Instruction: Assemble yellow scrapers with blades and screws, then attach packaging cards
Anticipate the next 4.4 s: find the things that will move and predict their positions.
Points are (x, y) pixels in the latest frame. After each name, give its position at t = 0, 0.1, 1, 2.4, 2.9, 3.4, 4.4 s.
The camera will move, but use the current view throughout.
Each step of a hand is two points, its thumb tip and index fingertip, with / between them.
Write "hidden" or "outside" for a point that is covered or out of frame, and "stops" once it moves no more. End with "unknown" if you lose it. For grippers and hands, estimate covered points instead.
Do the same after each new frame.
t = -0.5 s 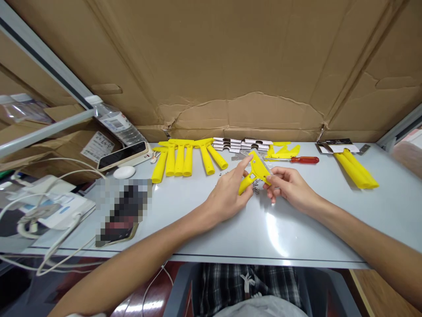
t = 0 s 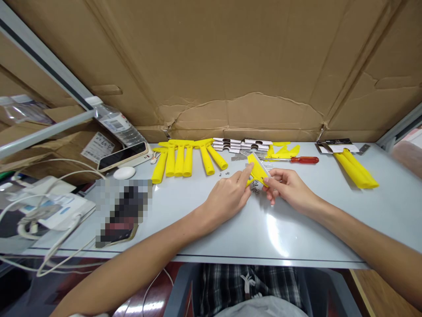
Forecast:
yellow scraper: (247, 182) (247, 182) (234, 188) (231, 188) (231, 188) (234, 191) (241, 200)
small metal screw: hidden hidden hidden hidden (269, 186) (270, 180) (265, 177)
left hand: (247, 187)/(252, 167) (247, 187)/(252, 167) (250, 187)/(255, 177) (246, 182)/(237, 185) (246, 181)/(238, 181) (251, 187)/(243, 186) (260, 196)/(250, 193)
right hand: (261, 181)/(264, 185) (261, 181)/(263, 185) (274, 168)/(273, 172) (276, 181)/(273, 181) (275, 187)/(269, 189) (272, 178)/(269, 180) (268, 179)/(267, 180)

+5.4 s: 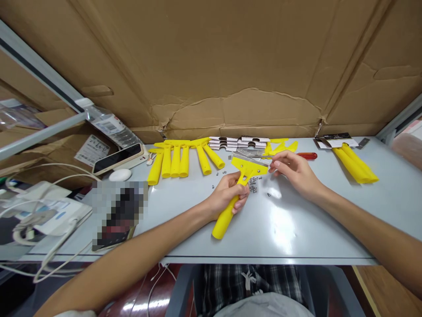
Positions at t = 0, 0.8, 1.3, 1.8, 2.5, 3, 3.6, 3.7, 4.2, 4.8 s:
yellow scraper: (235, 197) (230, 192) (230, 191) (230, 191) (227, 192) (226, 190) (222, 186) (221, 185) (224, 186) (225, 186)
red-handled screwdriver: (291, 156) (291, 156) (291, 156) (291, 156) (290, 156) (291, 156) (305, 137) (306, 134) (297, 148) (295, 149)
left hand: (251, 190)/(244, 189) (247, 183)/(237, 185) (246, 180)/(236, 181) (246, 181)/(237, 181) (245, 181)/(235, 184) (244, 179)/(233, 181) (238, 173)/(226, 175) (236, 171)/(225, 174) (238, 172)/(228, 175) (239, 173)/(230, 176)
right hand: (272, 163)/(272, 161) (263, 184)/(270, 186) (268, 187)/(273, 189) (270, 187)/(261, 183) (289, 155)/(286, 156) (293, 159)/(293, 154) (309, 140)/(305, 138) (311, 139)/(307, 136) (302, 151)/(300, 147) (300, 153)/(296, 149)

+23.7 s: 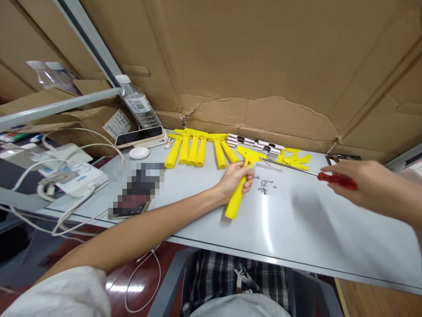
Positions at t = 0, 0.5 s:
red-handled screwdriver: (319, 176) (306, 177)
right hand: (330, 180)/(325, 178) (315, 180)/(311, 179)

